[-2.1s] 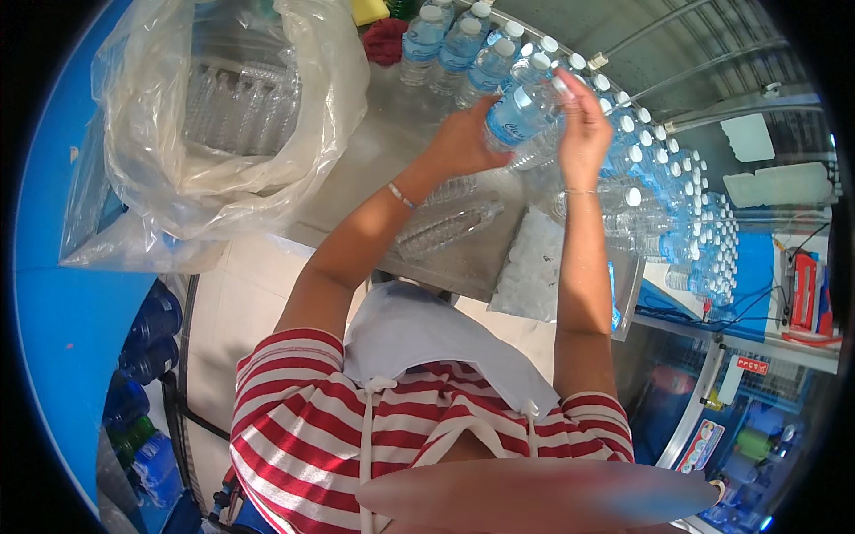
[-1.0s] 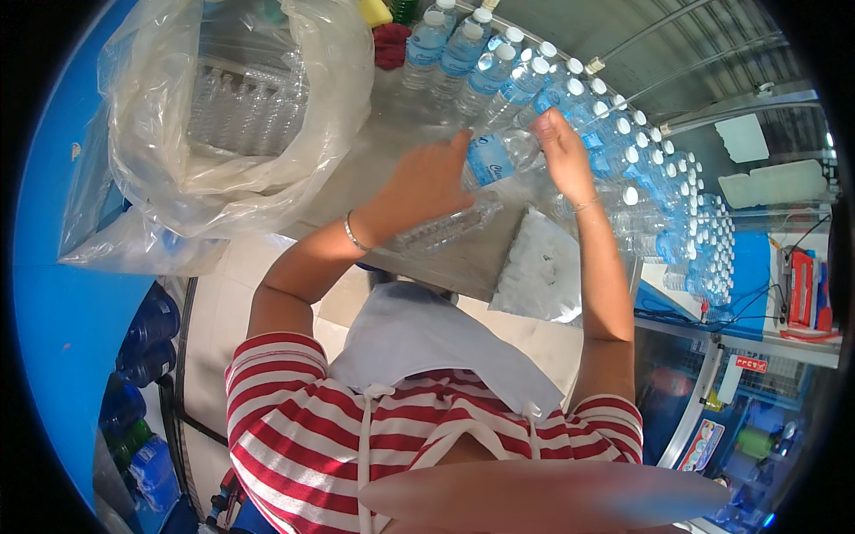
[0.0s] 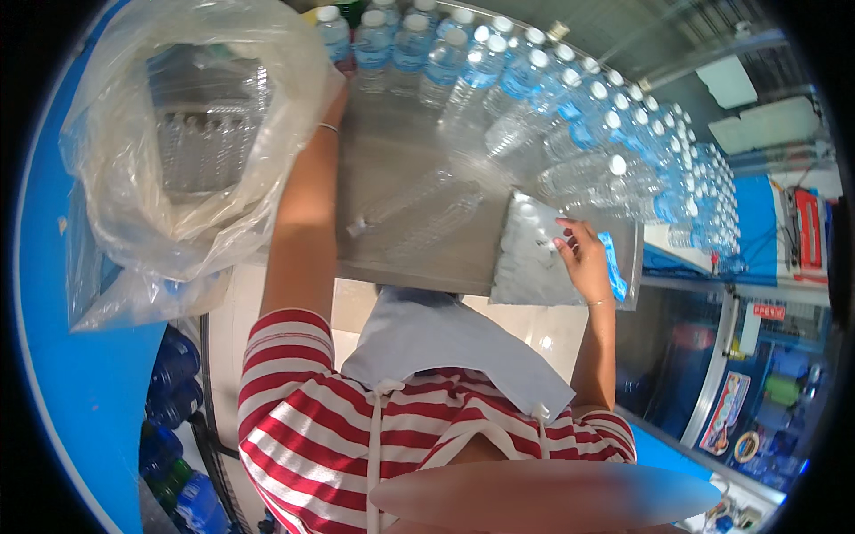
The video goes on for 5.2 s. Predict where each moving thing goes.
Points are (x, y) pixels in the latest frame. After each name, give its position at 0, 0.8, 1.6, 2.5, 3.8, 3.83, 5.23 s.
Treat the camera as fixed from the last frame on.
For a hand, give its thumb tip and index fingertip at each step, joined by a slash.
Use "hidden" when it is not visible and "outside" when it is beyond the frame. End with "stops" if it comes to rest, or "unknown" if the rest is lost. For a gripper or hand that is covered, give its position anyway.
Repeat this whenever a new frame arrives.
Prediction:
water bottle with white cap: (581, 176) (581, 176) (581, 176) (595, 174) (587, 265) (580, 255) (345, 42)
blue label sleeve: hidden (597, 244) (600, 225) (599, 173) (609, 261) (601, 252) (346, 43)
left hand: (347, 77)/(325, 60) (407, 167)/(416, 146) (593, 227)/(584, 209) (590, 184)/(583, 131) (561, 283)/(576, 249) (560, 282)/(568, 235) (379, 89)/(355, 77)
right hand: (557, 240)/(559, 222) (598, 249)/(604, 241) (601, 217)/(606, 213) (604, 162)/(613, 147) (662, 206)/(642, 195) (654, 196)/(636, 190) (549, 220)/(548, 209)

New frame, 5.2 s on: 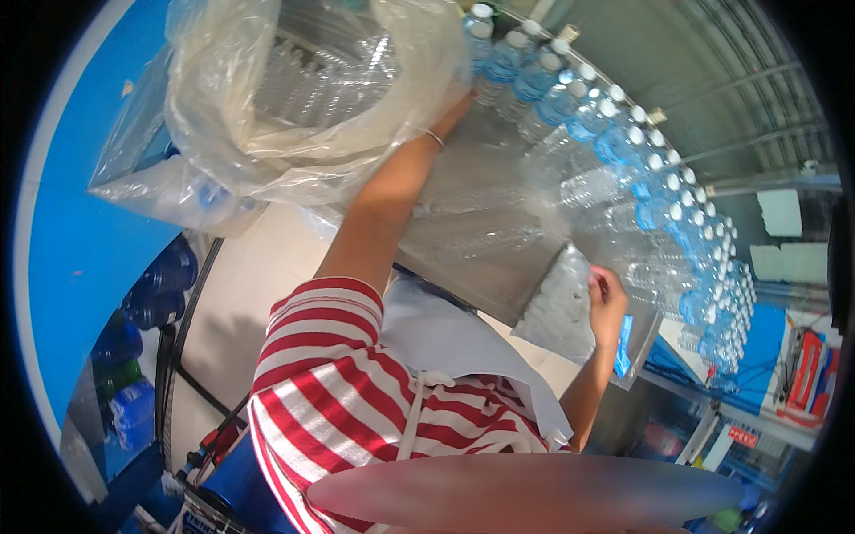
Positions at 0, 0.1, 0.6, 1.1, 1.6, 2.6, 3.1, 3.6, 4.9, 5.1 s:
clear ribbed plastic bottle: (465, 204) (465, 204) (465, 204) (465, 204) (465, 204) (554, 146) stops
clear ribbed plastic bottle: (489, 242) (489, 242) (489, 242) (489, 242) (489, 242) (489, 242) (499, 242) (635, 254) (665, 278) (665, 278)
clear ribbed plastic bottle: hidden hidden hidden hidden (400, 214) (525, 125) (536, 136) stops
clear ribbed plastic bottle: hidden hidden hidden hidden (389, 153) (495, 104) stops
left hand: (487, 103)/(468, 83) (505, 125)/(492, 97) (285, 91)/(270, 73) (260, 94)/(253, 94) (316, 240)/(342, 197) (504, 163)/(498, 131) (507, 150)/(501, 119) (504, 214)/(513, 191) (575, 208)/(572, 164) (579, 209)/(576, 162)
right hand: (591, 280)/(593, 270) (597, 295)/(598, 287) (578, 312)/(589, 313) (570, 314)/(582, 312) (576, 319)/(589, 318) (527, 160)/(561, 149) (493, 256)/(487, 223) (645, 268)/(638, 257) (562, 308)/(568, 308) (574, 307)/(575, 304)

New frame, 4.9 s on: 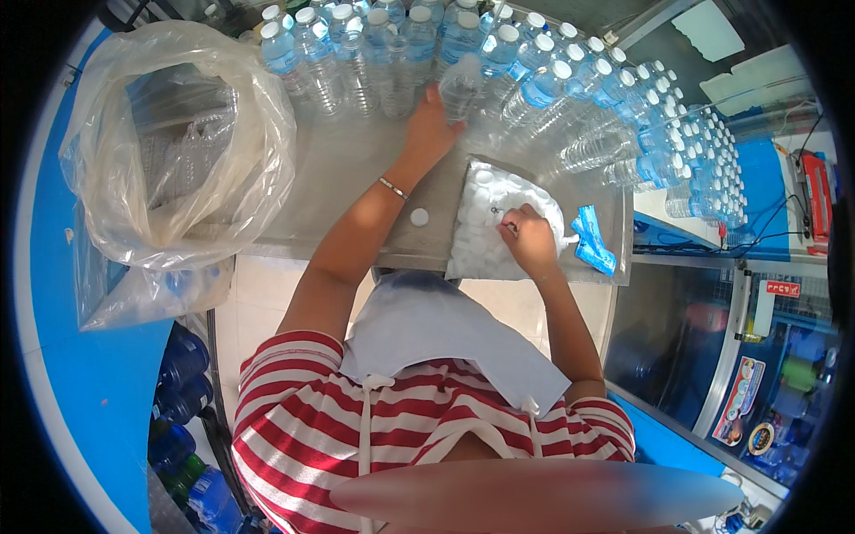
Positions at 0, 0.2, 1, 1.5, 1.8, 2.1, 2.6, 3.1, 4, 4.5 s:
water bottle with white cap: (460, 91) (463, 86) (450, 151) (450, 151) (450, 151) (433, 153) (448, 150) (338, 118) (330, 127) (330, 127)
clear ribbed plastic bottle: (409, 83) (409, 83) (409, 83) (409, 83) (471, 69) (476, 71) (469, 85) (469, 82) (459, 126) (467, 109)
clear ribbed plastic bottle: (390, 83) (390, 83) (390, 83) (393, 70) (356, 75) (356, 75) (356, 75) (356, 75) (369, 66) (398, 72)
white bottle cap: hidden (514, 218) (457, 94) (464, 94) (454, 108) (438, 129) (458, 135) (336, 99) (313, 103) (313, 103)
left hand: (462, 125)/(434, 85) (465, 123)/(437, 81) (450, 182)/(428, 129) (422, 81)/(404, 37) (472, 90)/(466, 47) (482, 93)/(470, 45) (453, 183)/(436, 130) (365, 135)/(317, 112) (383, 64)/(363, 27) (462, 101)/(457, 43)
right hand: (499, 229)/(506, 227) (511, 223)/(512, 219) (465, 90)/(452, 84) (465, 93)/(455, 84) (499, 119)/(490, 106) (444, 151)/(434, 120) (459, 73)/(490, 44) (460, 74)/(491, 54) (481, 72)/(490, 76) (482, 100)/(511, 55)

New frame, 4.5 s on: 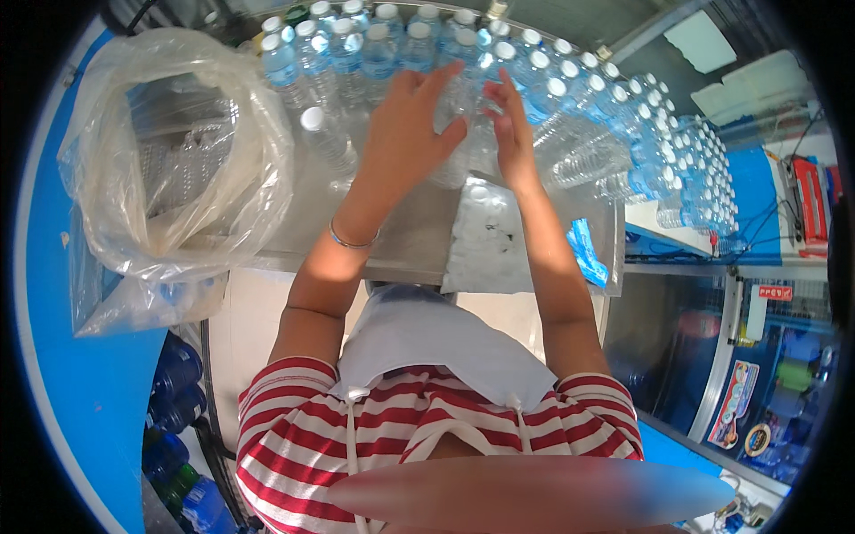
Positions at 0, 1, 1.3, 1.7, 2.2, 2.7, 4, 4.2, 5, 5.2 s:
clear ribbed plastic bottle: (464, 127) (578, 165) (537, 141) (546, 158) stops
clear ribbed plastic bottle: (395, 88) (455, 106) stops
blue label sleeve: hidden hidden hidden hidden hidden hidden hidden hidden (592, 228) (559, 222)
left hand: (460, 119)/(456, 62) (546, 181)/(538, 135) (500, 151)/(479, 116) (485, 203)/(481, 191) (483, 211)/(478, 203) (485, 227)/(483, 220) (559, 164)/(569, 151) (536, 125)/(546, 106) (531, 158)/(532, 120) (537, 214)/(542, 198)
right hand: (479, 118)/(507, 73) (585, 172)/(613, 148) (587, 159)/(612, 138) (598, 149)/(618, 139) (597, 151)/(618, 139) (598, 145)/(610, 131) (590, 160)/(608, 144) (587, 153)/(609, 140) (581, 219)/(585, 212) (544, 202)/(553, 195)

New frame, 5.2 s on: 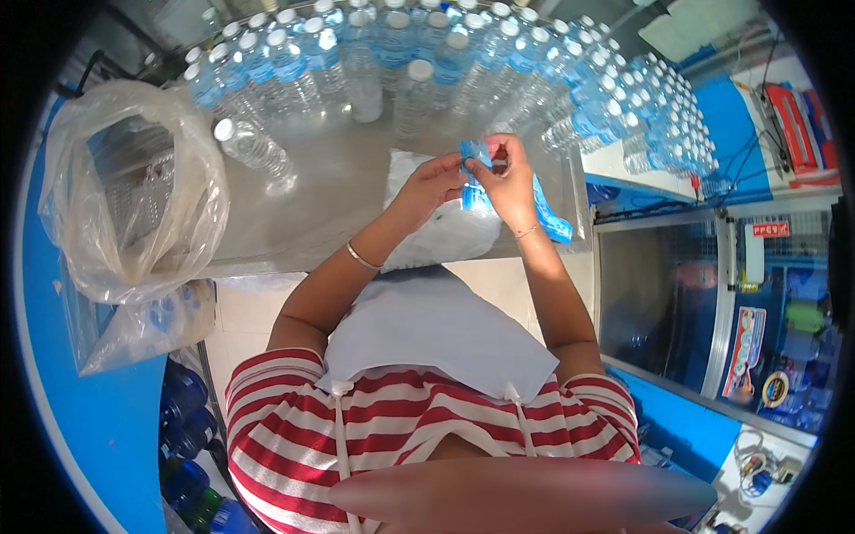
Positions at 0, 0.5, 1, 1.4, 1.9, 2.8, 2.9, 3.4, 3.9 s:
clear ribbed plastic bottle: (415, 104) (405, 91) (407, 101) (399, 153) (390, 181) (340, 109) (315, 97) (301, 88) (299, 87)
blue label sleeve: (474, 174) (431, 67) (398, 98) (399, 129) (393, 169) (336, 118) (314, 102) (301, 91) (300, 92)
blue label sleeve: hidden hidden hidden hidden hidden hidden hidden (533, 191) (489, 156)
white bottle cap: (419, 69) (425, 74) (424, 78) (454, 54) (404, 59) (343, 71) (313, 62) (292, 56) (289, 57)
left hand: (461, 172)/(469, 156) (429, 101)/(400, 55) (435, 124)/(407, 74) (418, 182)/(448, 148) (411, 228)/(429, 181) (370, 140)/(326, 101) (344, 119)/(296, 95) (329, 108)/(280, 97) (459, 181)/(459, 149)
right hand: (472, 160)/(481, 151) (455, 73)/(458, 61) (416, 85)/(411, 62) (498, 60)/(462, 37) (460, 97)/(466, 115) (480, 134)/(481, 127) (486, 141)/(487, 132) (537, 172)/(539, 165) (505, 152)/(503, 142)

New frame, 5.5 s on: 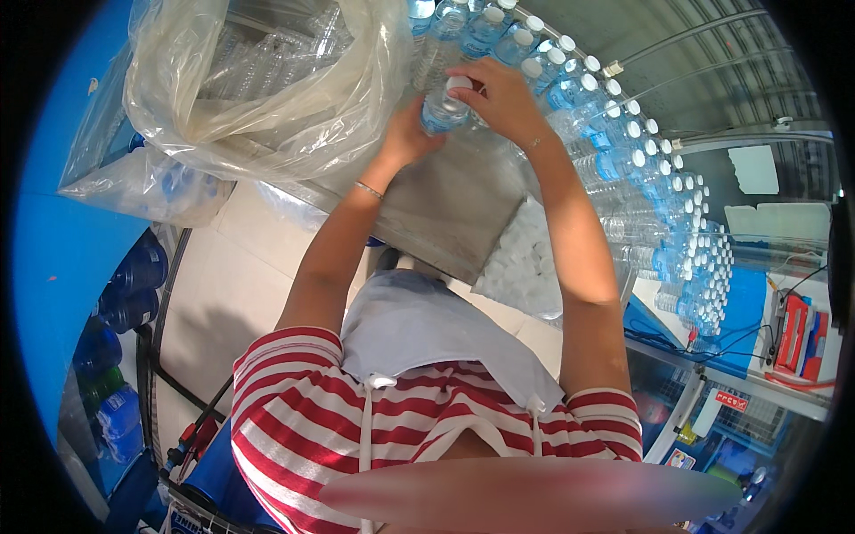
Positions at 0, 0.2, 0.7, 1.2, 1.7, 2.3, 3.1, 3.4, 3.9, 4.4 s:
water bottle with white cap: (444, 111) (462, 130) (535, 155) (590, 215) (578, 217) (575, 217) (512, 189) (516, 143) (546, 138) (556, 135)
clear ribbed plastic bottle: (554, 132) (554, 132) (554, 132) (554, 132) (554, 132) (554, 132) (554, 132) (562, 127) (578, 181) (584, 189)
blue label sleeve: (442, 116) (461, 133) (528, 159) (587, 218) (576, 219) (572, 218) (512, 189) (513, 145) (542, 141) (550, 139)
white bottle cap: (458, 87) (483, 93) (579, 136) (641, 209) (631, 206) (623, 206) (644, 172) hidden hidden hidden
left hand: (446, 139)/(431, 99) (455, 163)/(456, 128) (508, 186)/(518, 146) (559, 238)/(576, 207) (548, 243)/(568, 214) (547, 243)/(566, 212) (493, 213)/(513, 182) (500, 172)/(495, 136) (529, 165)/(520, 131) (539, 161)/(530, 129)
right hand: (452, 92)/(450, 72) (475, 96)/(477, 81) (584, 143)/(577, 118) (647, 211)/(644, 188) (606, 220)/(627, 179) (610, 228)/(626, 184) (630, 181)/(632, 160) (556, 138)/(580, 133) (569, 182)/(600, 186) (575, 195)/(612, 194)

